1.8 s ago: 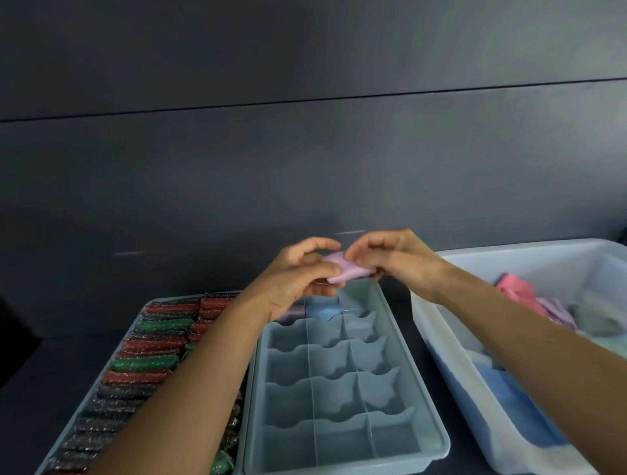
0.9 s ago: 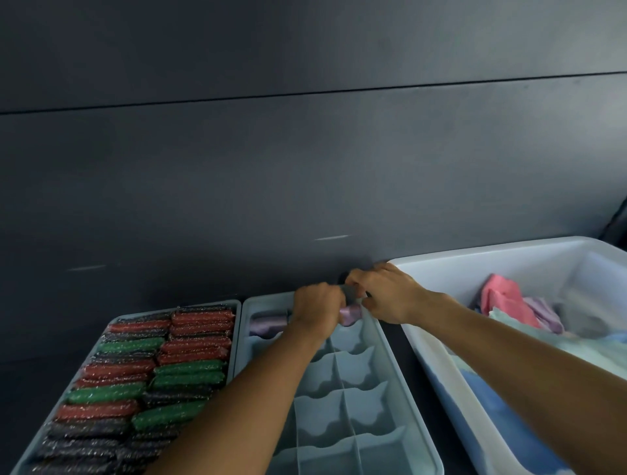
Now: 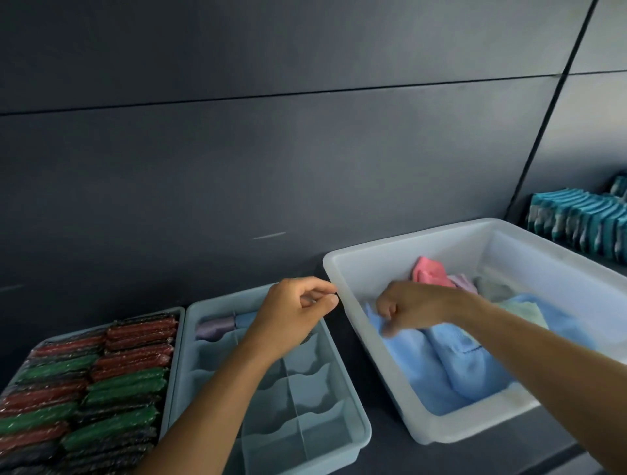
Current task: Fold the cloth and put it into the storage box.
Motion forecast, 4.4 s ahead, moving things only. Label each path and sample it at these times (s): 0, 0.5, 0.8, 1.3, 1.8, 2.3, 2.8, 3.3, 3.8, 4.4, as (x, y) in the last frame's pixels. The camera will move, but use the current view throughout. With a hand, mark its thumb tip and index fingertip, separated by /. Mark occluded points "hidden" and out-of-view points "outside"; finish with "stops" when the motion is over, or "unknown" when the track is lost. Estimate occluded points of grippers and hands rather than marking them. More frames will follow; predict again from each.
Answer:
blue cloth: (416, 357) (344, 241) (287, 270) (278, 309) (220, 307) (187, 313) (214, 259) (254, 283) (246, 280) (216, 300)
left hand: (335, 296)/(340, 290) (286, 213)/(319, 218) (265, 217)/(265, 202) (261, 239)/(227, 192) (219, 208)/(219, 173) (236, 175)/(233, 173) (220, 247)/(199, 246) (242, 256)/(189, 184) (235, 261)/(227, 232) (188, 215)/(185, 209)
right hand: (387, 334)/(398, 323) (340, 205)/(328, 206) (294, 214)/(294, 226) (236, 207)/(252, 211) (241, 225)/(239, 227) (218, 206)/(226, 214) (262, 173)/(263, 178) (296, 172)/(287, 174) (290, 182)/(287, 190) (282, 177)/(266, 192)

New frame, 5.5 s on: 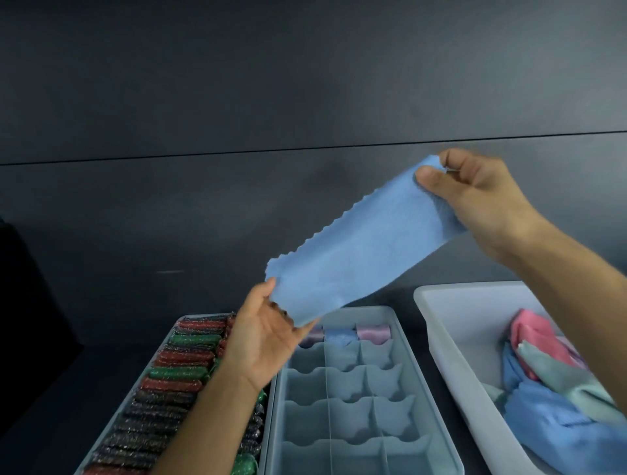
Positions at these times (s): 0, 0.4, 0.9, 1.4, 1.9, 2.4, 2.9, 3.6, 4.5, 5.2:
blue cloth: (362, 245) (363, 261) (354, 266) (359, 255) (351, 251) (360, 287) (353, 265) (346, 302) (310, 312) (303, 344)
left hand: (284, 276)/(305, 271) (286, 266)/(261, 241) (273, 267)/(278, 258) (276, 260)/(283, 251) (272, 256)/(279, 261) (323, 256)/(317, 265) (349, 238)/(337, 230) (326, 276)/(339, 278) (298, 312)/(304, 307) (295, 349)/(304, 326)
right hand: (416, 171)/(424, 188) (434, 206)/(438, 175) (430, 238)/(425, 247) (432, 228)/(427, 221) (427, 234)/(429, 237) (384, 241)/(402, 254) (357, 255)/(364, 237) (359, 280)/(356, 280) (328, 316)/(312, 303) (311, 354)/(306, 343)

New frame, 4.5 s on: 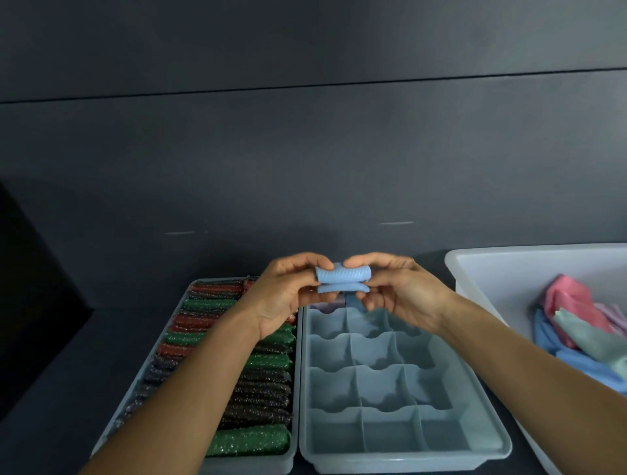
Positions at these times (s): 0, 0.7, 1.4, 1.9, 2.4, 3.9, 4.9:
blue cloth: (343, 278) (329, 311) (326, 326) (343, 332) stops
blue cloth: (593, 370) (593, 370) (593, 370) outside outside outside (591, 375)
left hand: (325, 278)/(334, 272) (318, 316)/(328, 292) (326, 323)/(328, 296) (501, 342)/(501, 319) (569, 318)/(536, 260) (453, 199)/(490, 226) (443, 185)/(398, 235)
right hand: (359, 283)/(342, 269) (335, 320)/(330, 309) (352, 327)/(331, 312) (557, 401)/(556, 375) (590, 296)/(606, 295) (484, 207)/(495, 213) (497, 273)/(501, 250)

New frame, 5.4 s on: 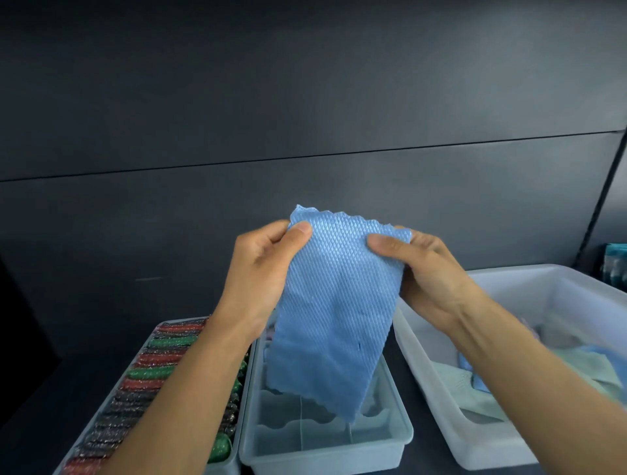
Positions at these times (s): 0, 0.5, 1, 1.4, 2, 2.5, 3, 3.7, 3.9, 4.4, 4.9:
blue cloth: (335, 309) (344, 310) (340, 294) (329, 299) (310, 311) (336, 304) (332, 315) (302, 299) (297, 309) (301, 338) (301, 339)
left hand: (309, 220)/(296, 256) (338, 234)/(342, 231) (344, 276)/(348, 271) (329, 287)/(348, 302) (301, 279)/(316, 285) (328, 282)/(339, 288) (316, 283)/(337, 294) (287, 297)/(304, 297) (296, 317)/(302, 310) (300, 348)/(309, 331) (298, 346)/(299, 330)
right hand: (364, 242)/(359, 241) (353, 217)/(347, 239) (340, 210)/(339, 210) (338, 221)/(338, 213) (359, 327)/(310, 294) (336, 285)/(337, 285) (368, 304)/(334, 302) (334, 289)/(316, 297) (309, 309)/(311, 307) (318, 348)/(317, 338) (310, 351)/(312, 343)

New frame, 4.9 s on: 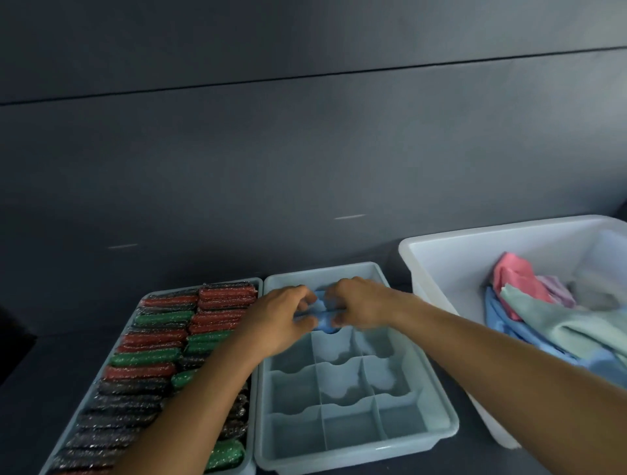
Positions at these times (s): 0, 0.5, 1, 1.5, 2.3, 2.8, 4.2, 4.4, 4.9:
blue cloth: (324, 316) (340, 327) stops
pale green cloth: hidden (525, 369) (493, 276) (446, 244) (437, 223) (459, 222) (423, 281) (417, 267) (394, 266)
left hand: (316, 318)/(315, 299) (426, 314)/(425, 303) (469, 268)/(473, 263) (417, 207)/(425, 193) (414, 193)/(351, 126) (364, 171)/(376, 183) (409, 169)/(404, 190) (379, 116)/(422, 177) (414, 249)/(416, 264)
right hand: (329, 322)/(330, 313) (477, 347)/(488, 334) (488, 236)/(499, 242) (492, 161)/(470, 163) (451, 86)/(469, 140) (462, 92)/(471, 150) (427, 141)/(433, 181) (380, 185)/(402, 171) (410, 143)/(411, 146)

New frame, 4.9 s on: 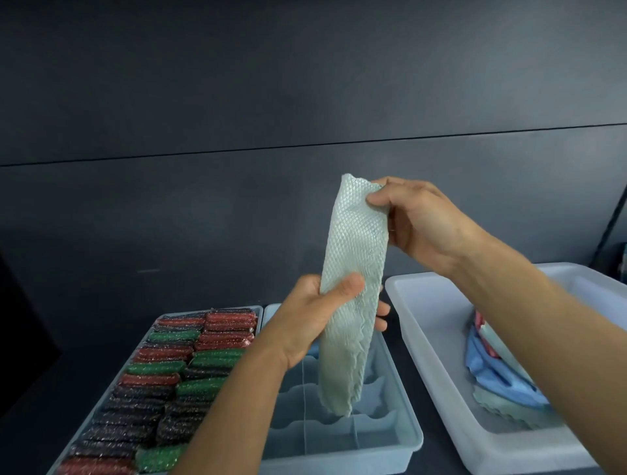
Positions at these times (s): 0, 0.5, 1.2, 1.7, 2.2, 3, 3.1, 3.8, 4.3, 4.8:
pale green cloth: (353, 289) (344, 297) (341, 309) (349, 295) (352, 306) (350, 312) (352, 320) (360, 344) (366, 345) (374, 345)
blue cloth: (500, 374) (500, 374) (500, 374) (500, 374) (500, 374) (500, 374) (500, 374) (500, 374) (508, 387) (471, 311)
left hand: (365, 275)/(374, 290) (326, 287)/(356, 293) (324, 280)/(341, 285) (338, 284)/(340, 278) (341, 296)/(350, 294) (344, 326)/(347, 310) (345, 334)/(351, 320) (351, 340)/(353, 332) (386, 323)/(385, 313) (446, 300)/(423, 261)
right hand: (364, 199)/(362, 201) (363, 237)/(356, 232) (346, 313)/(326, 289) (348, 281)/(341, 275) (372, 278)/(347, 273) (361, 310)/(352, 293) (366, 316)/(355, 303) (391, 278)/(389, 276) (488, 390)/(494, 382) (480, 267)/(476, 259)

